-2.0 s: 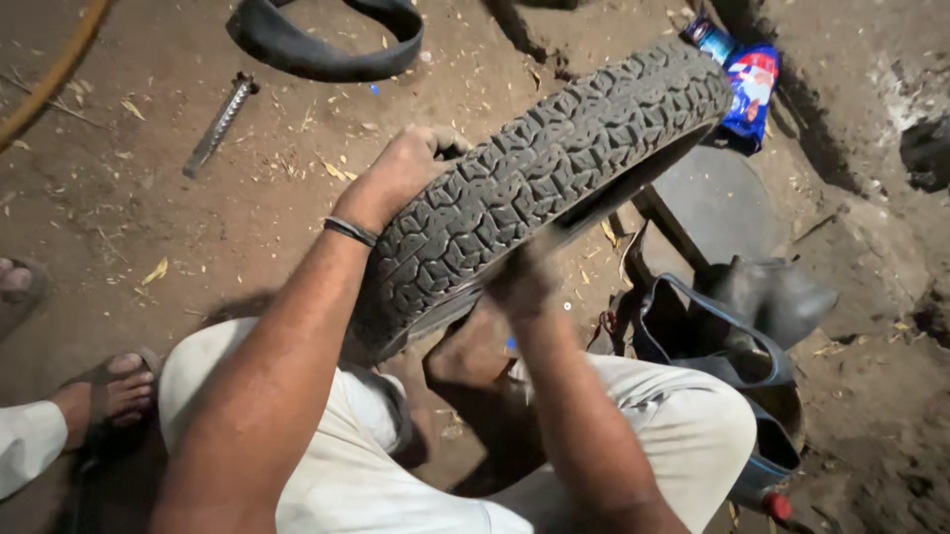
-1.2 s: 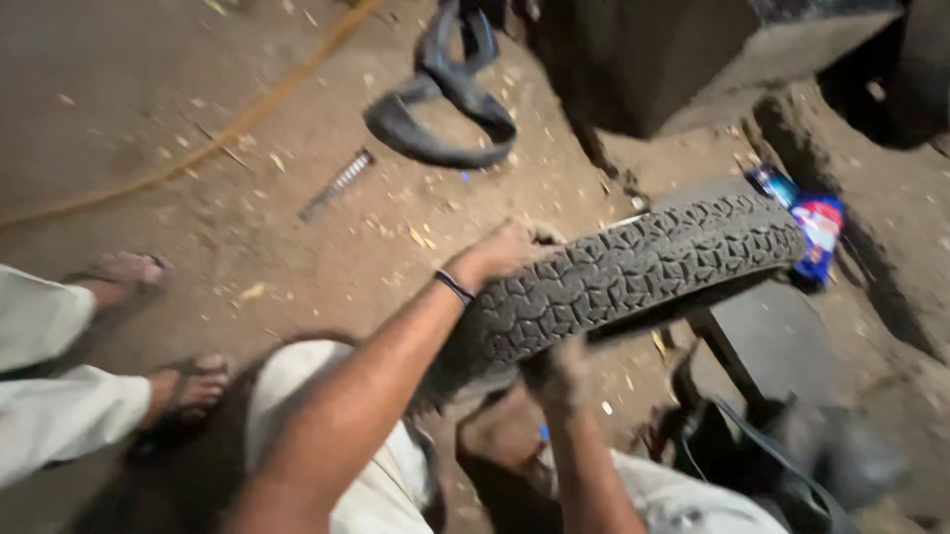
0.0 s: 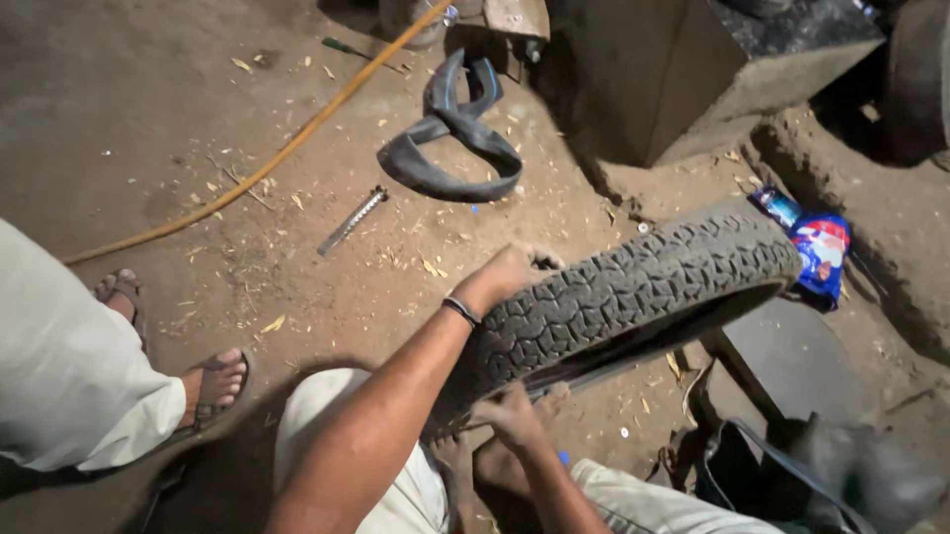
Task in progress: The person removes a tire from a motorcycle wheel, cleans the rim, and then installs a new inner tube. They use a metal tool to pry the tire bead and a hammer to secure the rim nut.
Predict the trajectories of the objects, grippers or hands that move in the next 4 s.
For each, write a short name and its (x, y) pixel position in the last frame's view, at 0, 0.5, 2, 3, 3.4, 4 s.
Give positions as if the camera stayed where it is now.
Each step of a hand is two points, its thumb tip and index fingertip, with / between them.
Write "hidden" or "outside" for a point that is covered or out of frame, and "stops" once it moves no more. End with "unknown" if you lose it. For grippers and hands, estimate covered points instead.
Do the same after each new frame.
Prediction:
right hand: (501, 389)/(483, 367) (509, 398)/(494, 374) (661, 326)/(629, 320) (556, 365)/(540, 343) (517, 380)/(518, 366) (505, 375)/(492, 385)

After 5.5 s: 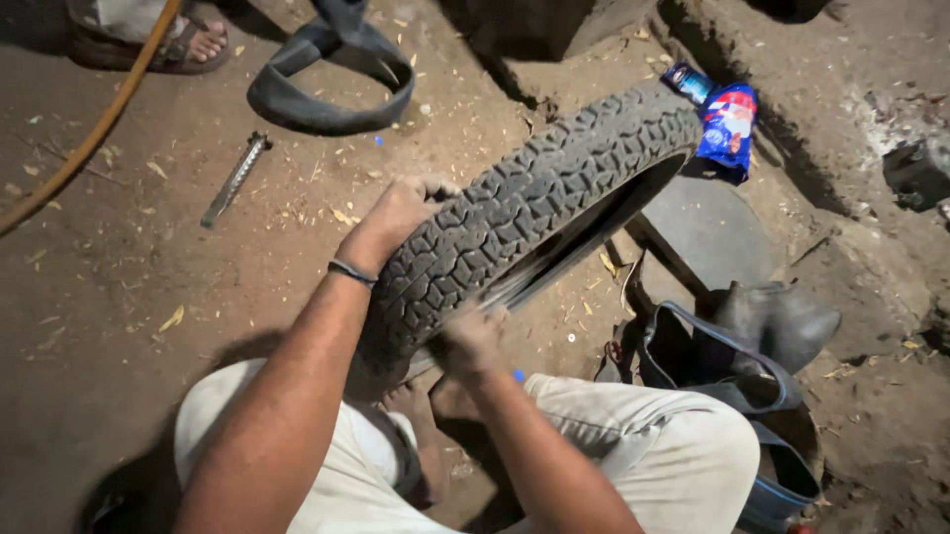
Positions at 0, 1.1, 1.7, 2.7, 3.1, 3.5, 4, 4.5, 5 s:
motorcycle wheel with tire: (527, 223) (516, 237) (483, 243) (529, 249) (466, 230) (406, 207) (429, 249) (443, 242) (446, 244)
left hand: (459, 207)/(464, 203) (465, 225)/(474, 216) (458, 220)/(463, 206) (491, 233)/(506, 199) (368, 139)/(378, 132) (163, 130)/(218, 98) (336, 308)/(318, 325) (357, 314)/(345, 340) (382, 321)/(353, 352)
right hand: (463, 310)/(463, 287) (469, 350)/(447, 306) (486, 312)/(453, 282) (599, 280)/(545, 228) (412, 326)/(406, 323) (759, 275)/(732, 285) (619, 268)/(611, 277) (617, 279)/(615, 286) (577, 301)/(586, 304)

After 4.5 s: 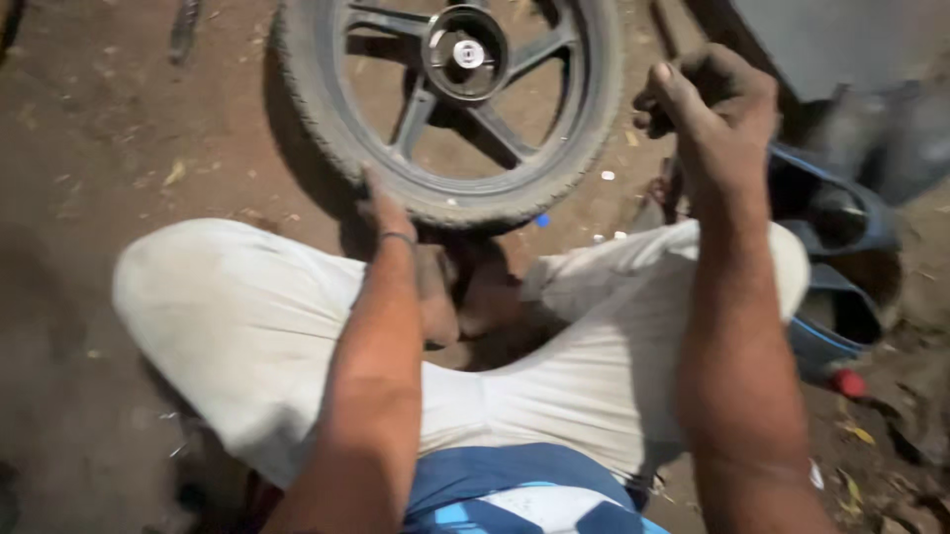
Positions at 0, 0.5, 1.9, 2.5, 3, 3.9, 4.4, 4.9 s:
motorcycle wheel with tire: (457, 59) (462, 61) (457, 51) (449, 49) (454, 96) stops
black inner tube with blue stripe: (834, 252) (834, 252) (834, 252) (834, 252) (834, 252) (807, 232) outside hidden
left hand: (366, 155)/(363, 187) (399, 164)/(375, 199) (485, 185)/(481, 167) (482, 201)/(458, 174) (443, 224)/(448, 222) (382, 85)/(369, 79) (375, 125)/(356, 93) outside
right hand: (664, 69)/(662, 82) (602, 106)/(617, 111) (603, 106)/(616, 111) (619, 98)/(627, 106) (553, 115)/(581, 94) (726, 273)/(748, 249) outside unknown

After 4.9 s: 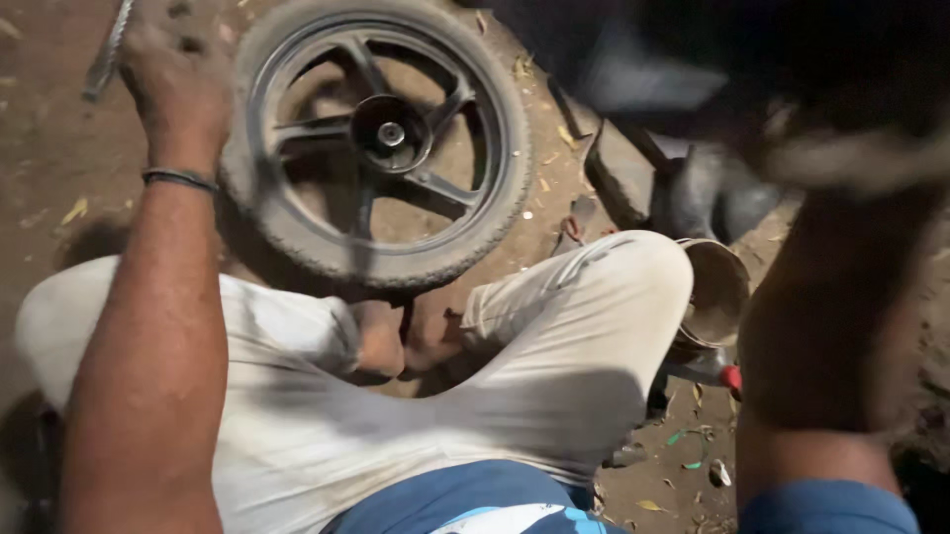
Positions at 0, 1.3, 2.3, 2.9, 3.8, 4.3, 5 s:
black inner tube with blue stripe: hidden (401, 160) (408, 89) (412, 216) (420, 247) (420, 257) (416, 244)
left hand: (189, 36)/(188, 35) (409, 185)/(407, 179) (284, 49)/(275, 29) (369, 225)/(366, 226) (378, 248)/(381, 242) (412, 267)/(392, 261) (405, 263)/(403, 266)

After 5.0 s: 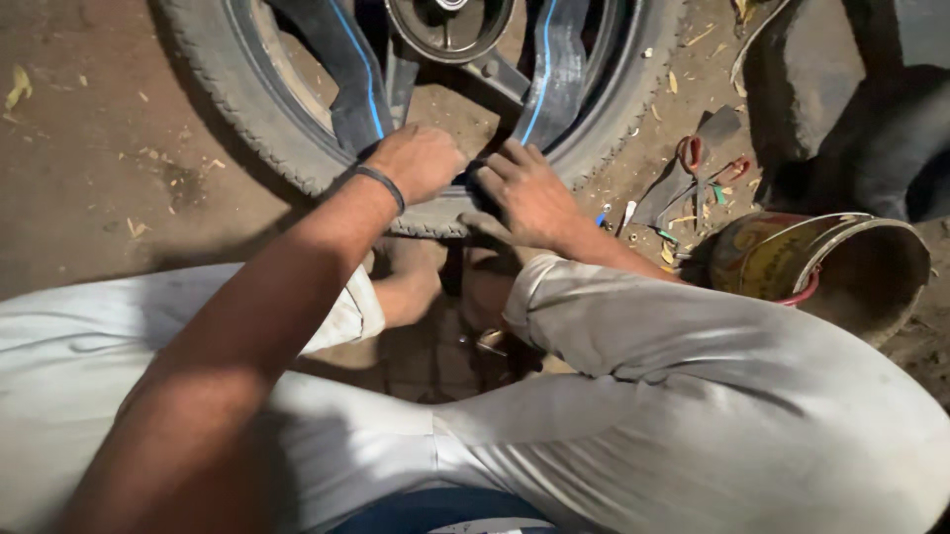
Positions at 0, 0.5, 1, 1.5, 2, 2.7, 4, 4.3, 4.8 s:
motorcycle wheel with tire: (442, 30) outside outside (509, 12) (462, 20) (563, 57) (242, 69) (194, 63) (138, 23)
flat screwdriver with dark handle: (623, 223) (623, 223) (623, 223) (623, 223) hidden hidden hidden outside hidden
left hand: (444, 164)/(440, 166) (442, 199)/(446, 190) (439, 203)/(441, 195) (418, 211)/(437, 208) (442, 212)/(445, 185) (509, 8)/(606, 39) outside (194, 12)/(366, 8) outside
right hand: (467, 221)/(491, 182) (467, 249)/(488, 196) (466, 240)/(491, 198) (468, 240)/(480, 210) (597, 226)/(607, 221) (591, 237)/(605, 237) (768, 178)/(928, 98) (516, 17)/outside (573, 43)/outside

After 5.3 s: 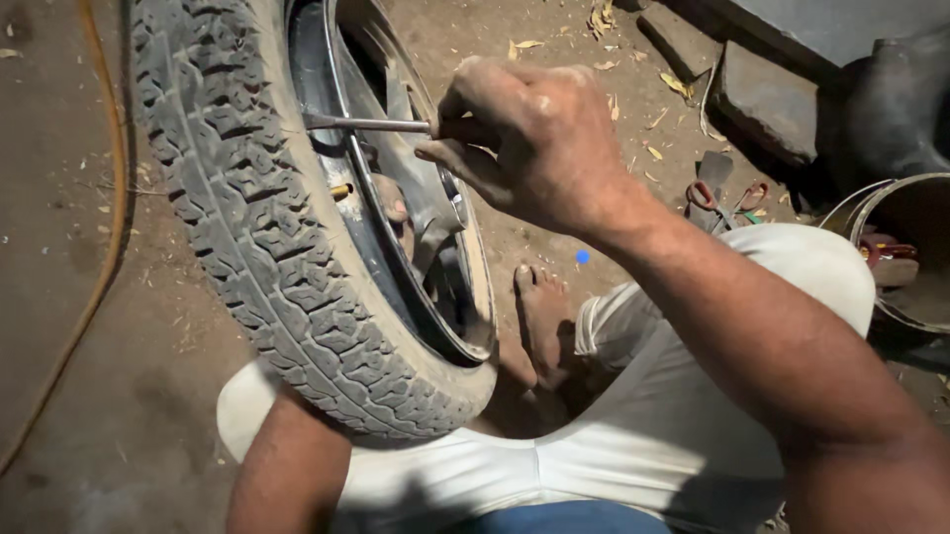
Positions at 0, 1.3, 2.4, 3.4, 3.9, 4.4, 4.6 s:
motorcycle wheel with tire: (319, 208) (308, 211) (390, 233) hidden hidden (430, 163) (438, 159)
flat screwdriver with dark handle: (413, 126) (441, 126) hidden hidden hidden hidden hidden
left hand: (335, 202)/(383, 178) (344, 209)/(402, 206) (401, 225)/(452, 209) (326, 221)/(332, 214) (404, 219)/(424, 170) (321, 286)/(355, 256) (367, 295)/(397, 283)
right hand: (426, 148)/(465, 128) (476, 140)/(507, 108) unknown

